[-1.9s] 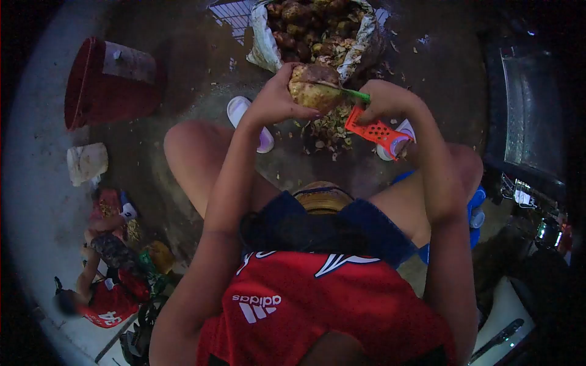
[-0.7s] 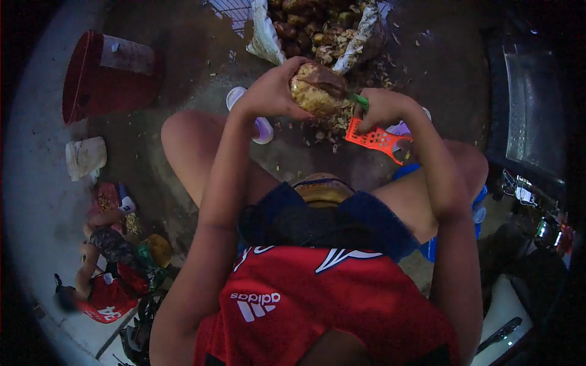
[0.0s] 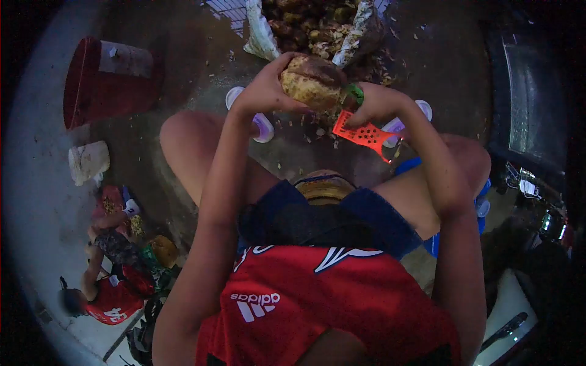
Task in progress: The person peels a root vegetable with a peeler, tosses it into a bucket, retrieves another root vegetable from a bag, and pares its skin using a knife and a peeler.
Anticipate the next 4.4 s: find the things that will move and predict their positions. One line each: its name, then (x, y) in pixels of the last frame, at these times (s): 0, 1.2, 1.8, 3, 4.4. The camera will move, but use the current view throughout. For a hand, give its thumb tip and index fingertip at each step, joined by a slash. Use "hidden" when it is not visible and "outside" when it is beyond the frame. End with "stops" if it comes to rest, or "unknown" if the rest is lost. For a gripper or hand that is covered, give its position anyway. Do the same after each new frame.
large root vegetable: (314, 81) (314, 67) (315, 67) (312, 74) (305, 54)
green-handled knife: (353, 90) (352, 76) (350, 68) (371, 88) (342, 64)
orange peeler: (365, 135) (370, 101) hidden (389, 130) hidden
left hand: (308, 111)/(309, 63) (322, 96)/(305, 46) (318, 94)/(302, 46) (312, 99)/(308, 56) (281, 40)/(299, 37)
right hand: (350, 127)/(348, 115) (363, 87)/(367, 81) (361, 72)/(362, 68) (374, 121)/(375, 114) (352, 76)/(358, 67)

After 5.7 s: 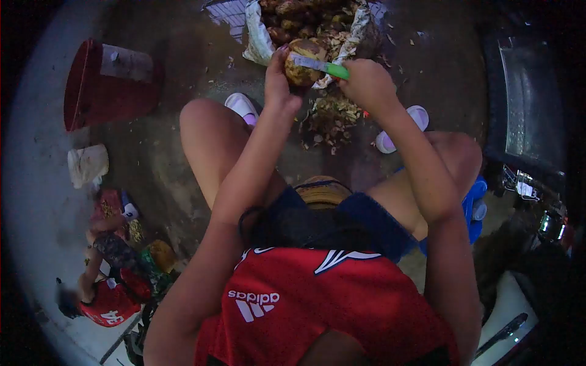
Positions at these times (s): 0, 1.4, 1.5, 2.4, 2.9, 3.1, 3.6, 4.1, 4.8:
large root vegetable: (305, 62) (303, 60) (307, 60) (313, 72) (293, 61) (298, 57) (329, 91) (316, 81) (308, 65)
green-handled knife: (333, 70) (344, 46) (368, 40) (338, 54) (341, 68) (359, 55) (379, 58) (362, 64) (356, 60)
orange peeler: (364, 113) (357, 87) (377, 78) (367, 97) (359, 98) (362, 88) (362, 81) (345, 61) (325, 39)
left hand: (280, 50)/(295, 43) (275, 48)/(301, 40) (272, 45)/(299, 36) (290, 52)/(316, 49) (263, 43)/(299, 32) (266, 43)/(300, 32) (300, 72)/(332, 66) (277, 69)/(317, 53) (271, 56)/(306, 34)
right hand: (342, 81)/(348, 75) (354, 64)/(360, 59) (367, 58)/(374, 55) (343, 67)/(349, 57) (347, 80)/(351, 71) (357, 73)/(363, 65) (359, 55)/(354, 60) (364, 67)/(357, 63) (357, 62)/(356, 58)

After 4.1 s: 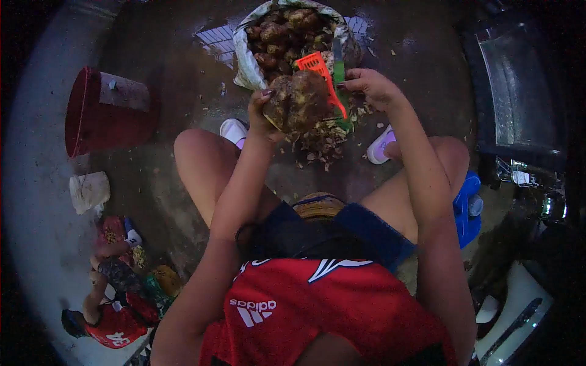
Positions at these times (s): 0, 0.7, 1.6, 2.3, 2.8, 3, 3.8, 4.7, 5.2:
large root vegetable: (297, 102) (288, 88) (282, 88) (277, 89) (275, 90) (277, 91) (277, 89) stops
green-handled knife: (340, 81) (333, 78) (325, 75) (324, 78) (321, 78) (323, 79) (321, 78) stops
orange peeler: (320, 81) (301, 62) (294, 64) (286, 62) (284, 61) (285, 62) (282, 61) stops
left hand: (261, 94)/(296, 76) (255, 83)/(284, 60) (245, 84)/(271, 64) (238, 87)/(265, 68) (237, 85)/(264, 63) (238, 90)/(265, 68) (240, 91)/(268, 65) (244, 85)/(272, 64) (247, 84)/(273, 63)
right hand: (341, 83)/(335, 80) (333, 80)/(333, 76) (530, 87)/(527, 81) (546, 107)/(545, 101) (546, 112)/(543, 107) (545, 119)/(543, 113) (542, 124)/(539, 118) (513, 158)/(509, 151) (503, 170)/(500, 163)

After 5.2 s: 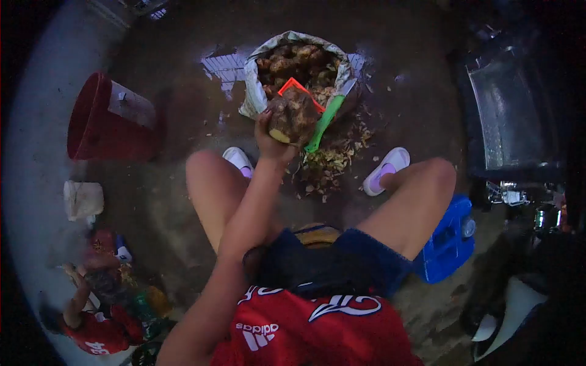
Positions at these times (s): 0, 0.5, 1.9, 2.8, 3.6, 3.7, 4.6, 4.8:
large root vegetable: (292, 117) (290, 116) (306, 119) (301, 121) (258, 102) (258, 101) (285, 107) (290, 107)
green-handled knife: (332, 109) (330, 107) (358, 92) hidden hidden (341, 88) (319, 123) (322, 125)
orange peeler: (300, 91) (298, 90) (315, 96) (354, 99) (324, 102) (321, 95) (328, 89) (328, 89)
left hand: (267, 112)/(290, 96) (264, 111)/(287, 90) (284, 115)/(308, 98) (279, 111)/(306, 97) (237, 105)/(251, 91) (254, 108)/(254, 92) (301, 120)/(267, 99) (305, 122)/(270, 99)
right hand: (491, 187)/(488, 182) (487, 186)/(482, 181) (355, 100)/(353, 81) (356, 82)/(348, 84) (328, 98)/(332, 96) (334, 89)/(343, 83) (326, 136)/(328, 130) (329, 137)/(329, 131)

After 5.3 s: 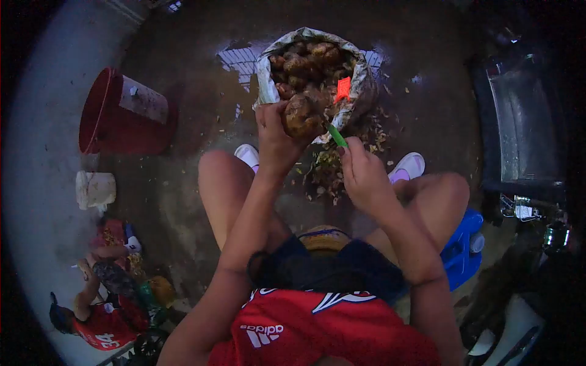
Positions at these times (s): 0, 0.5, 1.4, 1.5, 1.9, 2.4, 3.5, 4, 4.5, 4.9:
large root vegetable: (307, 112) (312, 110) (321, 115) (321, 114) (326, 120) (308, 108) (308, 120) (303, 120) (282, 121) (288, 119)
green-handled knife: (336, 135) (337, 136) (343, 128) (340, 125) (354, 127) (366, 114) (333, 143) (344, 121) (382, 108) (336, 74)
left hand: (316, 130)/(287, 104) (308, 124)/(298, 106) (323, 128)/(311, 107) (324, 128)/(310, 107) (325, 140)/(322, 107) (282, 101)/(297, 93) (283, 101)/(305, 98) (281, 99)/(301, 96) (260, 105)/(281, 100) (266, 105)/(286, 102)
right hand: (345, 151)/(347, 148) (342, 155)/(348, 154) (348, 145)/(355, 145) (346, 142)/(354, 141) (361, 137)/(365, 144) (371, 126)/(371, 125) (332, 153)/(349, 142) (341, 129)/(362, 127) (367, 107)/(373, 115) (342, 79)/(343, 78)

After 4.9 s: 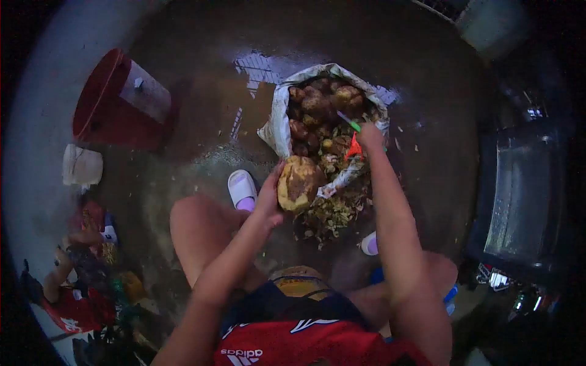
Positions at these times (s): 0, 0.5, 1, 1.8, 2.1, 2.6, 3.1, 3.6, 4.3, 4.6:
large root vegetable: (299, 182) (303, 178) (324, 213) (332, 207) (336, 208) (321, 203) (325, 209) (326, 204) stops
green-handled knife: (355, 126) (377, 121) (431, 204) (420, 194) (421, 184) (386, 183) (437, 161) (414, 169) (379, 181) (389, 176)
orange peeler: (354, 146) (359, 138) (384, 207) (375, 213) (377, 202) (349, 204) (399, 166) (379, 180) (347, 201) (354, 199)
left hand: (279, 162)/(301, 161) (287, 159)/(308, 158) (312, 192)/(332, 193) (324, 187)/(341, 189) (329, 186)/(342, 185) (313, 182)/(328, 182) (319, 191)/(326, 183) (320, 185)/(329, 178) (323, 186)/(328, 177) (331, 226)/(333, 184)
right hand: (360, 133)/(361, 132) (365, 130)/(373, 127) (401, 210)/(406, 195) (385, 204)/(398, 183) (390, 192)/(402, 174) (358, 191)/(368, 169) (410, 154)/(417, 146) (393, 166)/(405, 157) (358, 185)/(369, 170) (365, 181)/(371, 167)

